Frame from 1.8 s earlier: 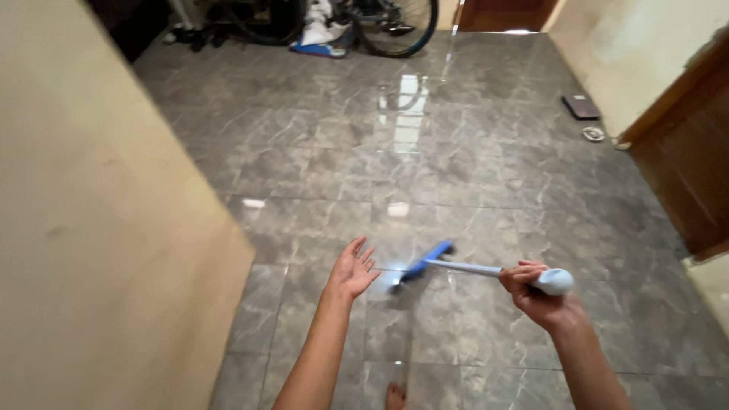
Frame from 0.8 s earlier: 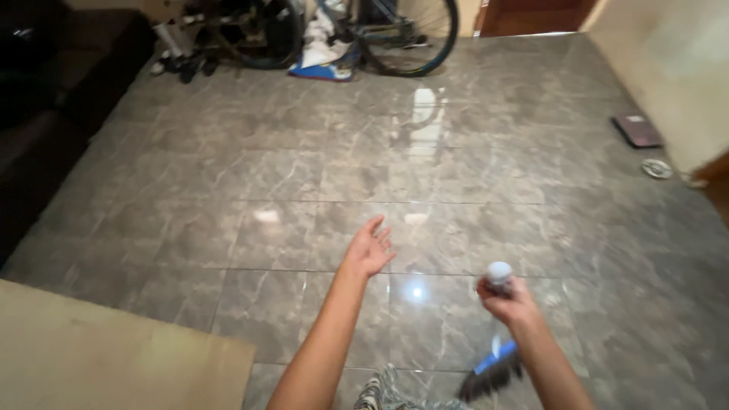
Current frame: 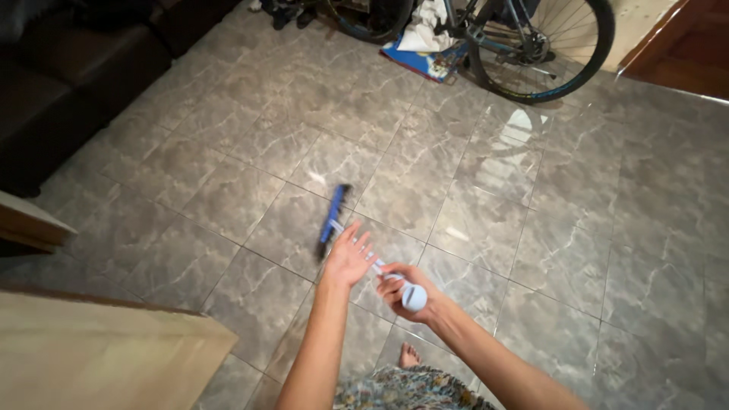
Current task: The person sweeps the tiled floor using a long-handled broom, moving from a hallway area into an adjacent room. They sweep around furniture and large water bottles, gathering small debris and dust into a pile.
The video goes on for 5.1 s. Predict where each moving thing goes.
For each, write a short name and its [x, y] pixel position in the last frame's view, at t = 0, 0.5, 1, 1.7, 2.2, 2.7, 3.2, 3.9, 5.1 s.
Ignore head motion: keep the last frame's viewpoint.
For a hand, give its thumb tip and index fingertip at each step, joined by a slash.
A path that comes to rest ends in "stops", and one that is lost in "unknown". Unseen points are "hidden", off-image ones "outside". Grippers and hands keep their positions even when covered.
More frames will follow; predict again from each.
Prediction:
blue broom with long pale handle: [367, 254] [331, 197] [432, 149] [269, 123] [184, 155] [82, 191] [141, 145] [36, 210] [182, 149]
left hand: [352, 227]/[358, 222] [358, 171]/[363, 174] [344, 128]/[351, 138] [288, 130]/[294, 140] [210, 162]/[220, 168] [89, 211]/[104, 213] [85, 182]/[102, 188] [39, 243]/[52, 243] [113, 217]/[126, 219]
right hand: [384, 268]/[384, 275] [391, 222]/[385, 229] [458, 179]/[455, 187] [343, 130]/[346, 138] [253, 130]/[255, 140] [127, 170]/[129, 182] [180, 123]/[181, 134] [68, 198]/[72, 200] [211, 167]/[216, 162]

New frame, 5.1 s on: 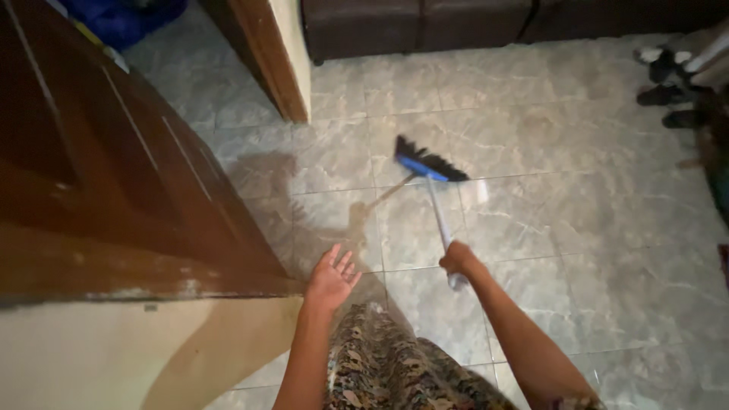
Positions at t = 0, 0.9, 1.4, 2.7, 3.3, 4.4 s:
blue broom with long pale handle: [439, 214] [432, 327] outside outside outside outside
left hand: [332, 251]/[339, 244] [368, 328]/[376, 317] [270, 384]/[290, 368] outside outside outside
right hand: [441, 260]/[450, 258] [469, 390]/[469, 382] outside outside outside outside

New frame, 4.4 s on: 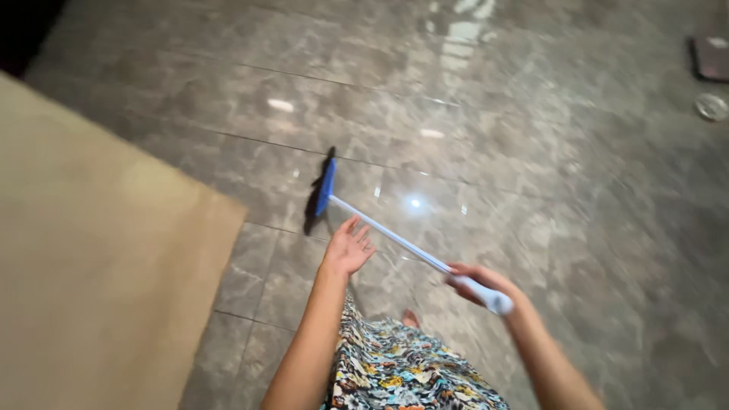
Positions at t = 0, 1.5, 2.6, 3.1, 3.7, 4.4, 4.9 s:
blue broom with long pale handle: [391, 235] [439, 319] [438, 351] outside outside outside outside
left hand: [353, 219]/[360, 215] [391, 277]/[395, 270] outside outside outside outside outside
right hand: [456, 271]/[444, 267] [476, 383]/[468, 373] [468, 387]/[480, 390] outside outside outside outside

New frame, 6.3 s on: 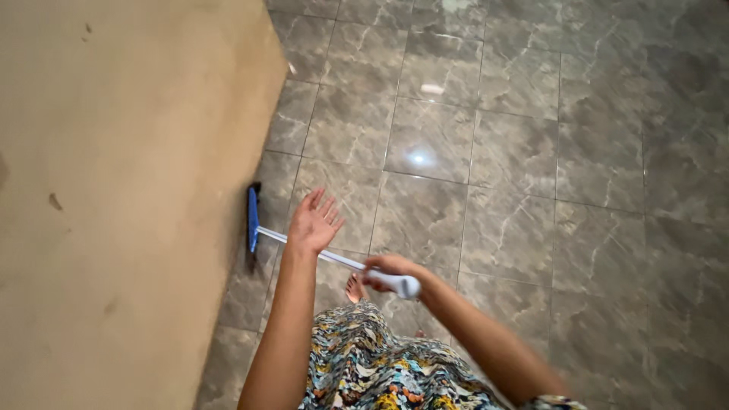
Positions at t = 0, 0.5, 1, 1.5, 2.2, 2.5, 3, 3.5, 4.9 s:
blue broom with long pale handle: [326, 255] [485, 275] [559, 386] outside outside outside outside [507, 397] outside
left hand: [315, 194]/[323, 190] [407, 257]/[412, 250] [412, 286]/[416, 275] [311, 361]/[322, 347] [391, 383]/[399, 365] [434, 395]/[437, 374] outside/[376, 394] [438, 409]/[439, 386] outside
right hand: [365, 266]/[361, 275] [545, 333]/[542, 343] outside outside outside outside outside outside outside

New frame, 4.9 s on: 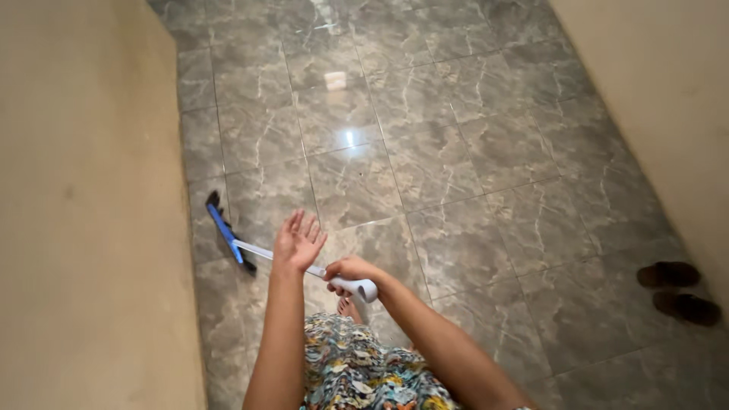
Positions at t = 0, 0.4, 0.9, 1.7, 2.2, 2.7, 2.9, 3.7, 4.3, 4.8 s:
blue broom with long pale handle: [271, 255] [411, 256] [531, 311] [540, 338] [463, 324] outside outside outside outside outside
left hand: [293, 215]/[303, 209] [363, 263]/[369, 255] [368, 287]/[375, 276] [318, 387]/[325, 368] outside outside outside outside outside outside
right hand: [329, 274]/[326, 278] [455, 288]/[449, 295] [578, 357]/[573, 368] [547, 370]/[547, 373] [484, 363]/[494, 363] outside outside outside outside outside

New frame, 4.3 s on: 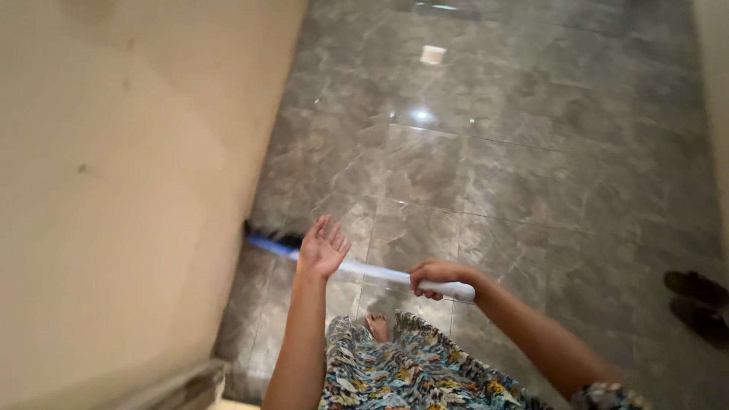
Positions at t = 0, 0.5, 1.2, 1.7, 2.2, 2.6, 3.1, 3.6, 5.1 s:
blue broom with long pale handle: [359, 269] [425, 210] [537, 237] [505, 317] [555, 209] [561, 186] [473, 131] [460, 63] outside
left hand: [321, 220]/[330, 214] [385, 184]/[392, 184] [426, 145]/[431, 151] [468, 190]/[469, 198] [436, 134]/[442, 142] [450, 122]/[450, 129] [411, 107]/[412, 112] [398, 31]/[401, 40] outside/[383, 5]
right hand: [414, 285]/[412, 289] [475, 253]/[465, 253] [525, 283]/[518, 277] [475, 363]/[474, 353] [522, 256]/[524, 257] [549, 221]/[547, 229] [476, 177]/[473, 176] [510, 75]/[484, 82] outside

